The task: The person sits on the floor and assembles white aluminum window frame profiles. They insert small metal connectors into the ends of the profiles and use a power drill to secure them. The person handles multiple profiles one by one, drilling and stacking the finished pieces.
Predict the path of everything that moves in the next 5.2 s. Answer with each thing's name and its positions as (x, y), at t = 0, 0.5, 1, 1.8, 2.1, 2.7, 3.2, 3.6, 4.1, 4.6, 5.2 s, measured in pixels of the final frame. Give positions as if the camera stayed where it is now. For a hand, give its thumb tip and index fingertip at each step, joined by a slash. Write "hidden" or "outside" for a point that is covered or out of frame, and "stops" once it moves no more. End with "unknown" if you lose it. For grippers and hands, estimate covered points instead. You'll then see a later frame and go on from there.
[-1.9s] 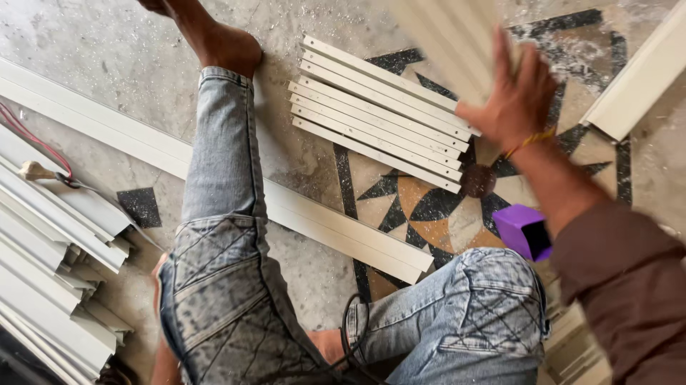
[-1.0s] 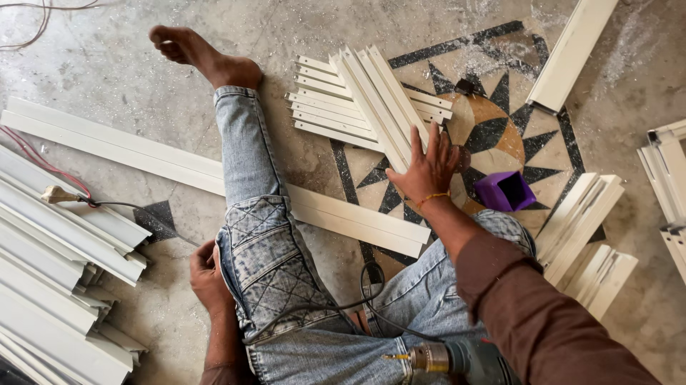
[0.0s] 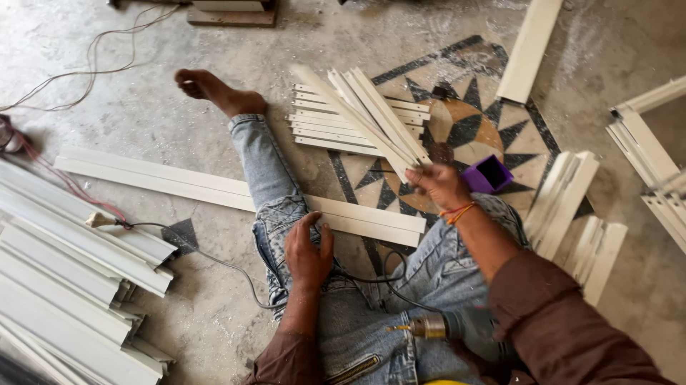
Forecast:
white drilled aluminum profile: (354, 120) (408, 225) (362, 217) (356, 210) (356, 209) (351, 212) (352, 209) (354, 207) (355, 206) (349, 207) (361, 212)
purple plastic screw box: (488, 175) (488, 175) (488, 175) (489, 165) (490, 156) (499, 170) (514, 173) (510, 150) (508, 134) stops
bunch of black screws: hidden hidden hidden hidden hidden (471, 169) (481, 173) (480, 163) (485, 158) stops
black screw: hidden hidden hidden hidden hidden hidden hidden hidden hidden (440, 160) (388, 242)
left hand: (325, 224)/(315, 210) (429, 236)/(421, 210) (383, 226)/(370, 206) (378, 219)/(362, 201) (377, 220)/(360, 201) (375, 219)/(357, 201) (375, 218)/(356, 200) (376, 217)/(359, 199) (374, 217)/(357, 198) (371, 207)/(353, 186) (398, 215)/(380, 191)
right hand: (409, 174)/(413, 169) (442, 260)/(440, 211) (521, 175)/(523, 160) (487, 181)/(510, 152) (490, 177)/(506, 150) (503, 190)/(498, 156) (523, 189)/(517, 159) (514, 167)/(505, 141) (477, 165)/(480, 161) (445, 164)/(445, 159) (408, 271)/(402, 259)

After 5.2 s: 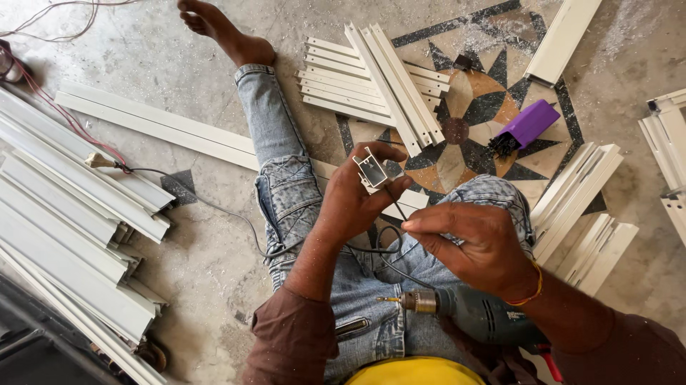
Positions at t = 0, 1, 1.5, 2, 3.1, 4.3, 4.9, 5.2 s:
white drilled aluminum profile: (373, 174) (399, 195) (402, 193) (408, 203) (408, 232) (398, 227) (392, 224) (393, 218)
white slotted aluminum profile: (581, 203) (581, 203) (581, 203) (607, 210) (386, 88) (332, 106) (330, 109) (308, 111)
left hand: (410, 182)/(396, 155) (414, 215)/(407, 186) (414, 209)/(406, 180) (435, 245)/(422, 171) (409, 175)/(418, 162) (359, 155)/(384, 161) (361, 160)/(378, 162) (351, 164)/(369, 163)
right hand: (413, 238)/(408, 225) (482, 219)/(496, 221) (549, 276)/(565, 270) (563, 270)/(561, 267) (394, 156)/(390, 137) (403, 253)/(400, 206) (400, 245)/(409, 212) (407, 235)/(414, 223)

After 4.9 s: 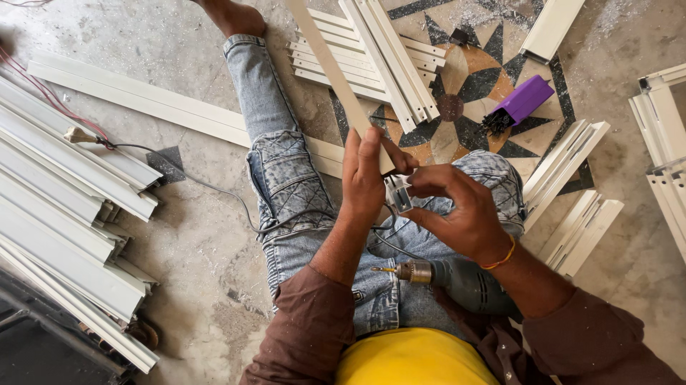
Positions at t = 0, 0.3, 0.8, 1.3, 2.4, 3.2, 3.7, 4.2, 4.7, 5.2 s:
white drilled aluminum profile: (397, 195) (398, 189) (397, 188) (399, 189) (401, 187) (384, 162) (372, 143) (369, 138) stops
white slotted aluminum profile: (336, 75) (313, 76) (304, 79) (316, 84) (326, 80) (306, 54) (297, 45) (310, 43) stops
dark green power drill: (480, 287) (480, 287) (480, 287) (480, 287) (480, 287) (515, 272) (615, 242) (473, 249) stops
left hand: (366, 129)/(382, 133) (356, 133)/(373, 134) (353, 136)/(370, 134) (364, 135)/(373, 131) (372, 131)/(379, 138) (343, 94)/(357, 100) (324, 67)/(339, 76) (330, 53)/(344, 67) stops
right hand: (404, 215)/(414, 182) (411, 206)/(418, 194) (409, 208)/(411, 199) (388, 200)/(390, 165) (391, 201)/(398, 158) (565, 319)/(557, 301) (598, 329)/(625, 269) (490, 313)/(520, 246) (489, 302)/(514, 247) (491, 311)/(518, 248)

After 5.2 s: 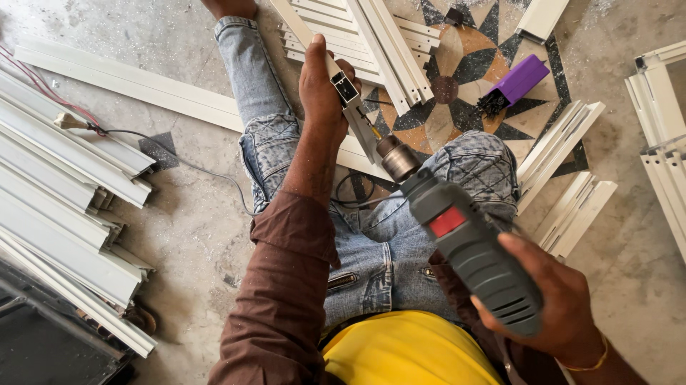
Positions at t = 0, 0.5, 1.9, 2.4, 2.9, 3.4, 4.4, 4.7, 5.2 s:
white drilled aluminum profile: (359, 126) (360, 130) (377, 154) (549, 242) (417, 194) (402, 172) (405, 188) stops
white slotted aluminum profile: (299, 28) (300, 30) (330, 34) (318, 59) (344, 93) (383, 78) (375, 84) (373, 87) (370, 87)
white slotted aluminum profile: (563, 155) (563, 155) (563, 155) (563, 155) (563, 155) (563, 155) (563, 155) (563, 155) (575, 163)
dark green power drill: (463, 240) (452, 245) (479, 293) (472, 299) stops
left hand: (318, 39)/(333, 56) (319, 43)/(335, 59) (352, 81)/(366, 89) (328, 176)/(381, 148) (439, 227)/(428, 151) (420, 189)/(410, 147) (431, 199)/(423, 180) stops
right hand: (481, 298)/(509, 235) (467, 288)/(482, 241) (521, 298)/(515, 286) (608, 294)/(570, 197) (391, 200)/(389, 178) (531, 177)/(533, 154) (504, 229)/(516, 237) (503, 231)/(514, 237) (515, 234)/(519, 233)

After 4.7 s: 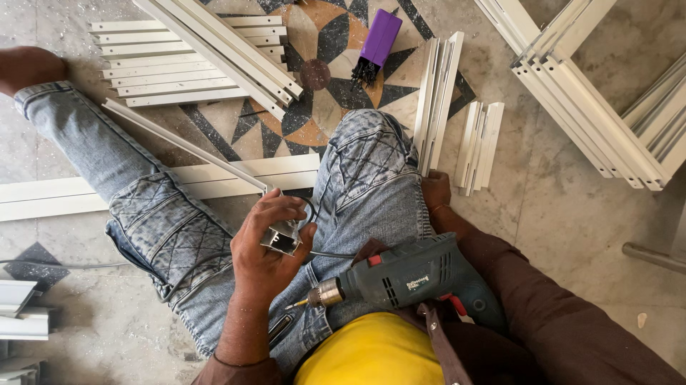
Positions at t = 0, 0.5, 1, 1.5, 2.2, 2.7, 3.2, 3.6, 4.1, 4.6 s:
white drilled aluminum profile: (279, 230) (277, 231) (261, 242) (242, 256) (244, 227) (223, 200) (217, 200) (232, 208) (254, 229) (252, 233)
white slotted aluminum profile: (184, 144) (179, 147) (155, 160) (128, 168) (185, 112) (113, 131) (115, 126) (134, 141) (152, 165) (154, 167)
white slotted aluminum profile: (445, 103) (441, 101) (427, 100) (415, 137) outside outside outside (79, 185) (133, 203) (124, 209)
left hand: (315, 224)/(292, 214) (315, 225)/(293, 213) (293, 240)/(279, 218) (253, 279)/(254, 215) (246, 238)/(245, 215) (207, 226)/(214, 206) (205, 222)/(214, 201) (200, 193)/(205, 179) (187, 194)/(199, 188) (181, 199)/(194, 191)
right hand: (419, 176)/(431, 175) (426, 179)/(430, 176) (455, 136)/(461, 131) (429, 146)/(406, 85) (291, 125)/(290, 118) (351, 75)/(351, 71) (356, 54)/(356, 52) (368, 113)/(351, 105) (322, 276)/(310, 270) (316, 276)/(306, 273)

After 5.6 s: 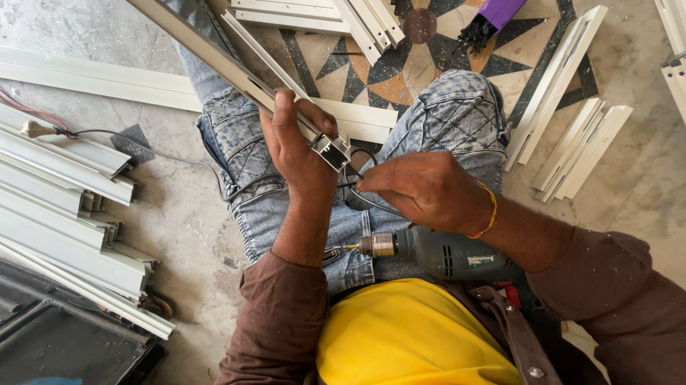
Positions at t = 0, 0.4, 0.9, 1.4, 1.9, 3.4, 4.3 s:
white drilled aluminum profile: (333, 151) (344, 154) (344, 154) (342, 156) (341, 157) (366, 174) (311, 159)
white slotted aluminum profile: (268, 59) (261, 56) (261, 59) (261, 57) (253, 59) (231, 84) (202, 42)
white slotted aluminum profile: (225, 66) (234, 62) (225, 56) (216, 59) (210, 63) (281, 76) (190, 62)
dark green power drill: (463, 255) (463, 255) (463, 255) (463, 255) (463, 255) (463, 255) (477, 258)
left hand: (279, 96)/(295, 94) (292, 99)/(303, 95) (290, 99)/(303, 96) (291, 105)/(300, 95) (285, 107)/(296, 100) (324, 113)/(327, 99) (223, 93)/(257, 86)
right hand: (373, 194)/(365, 186) (363, 185)/(355, 176) (363, 187)/(355, 177) (360, 184)/(363, 175) (361, 173)/(346, 185) (343, 175)/(347, 146) (533, 266)/(514, 261)

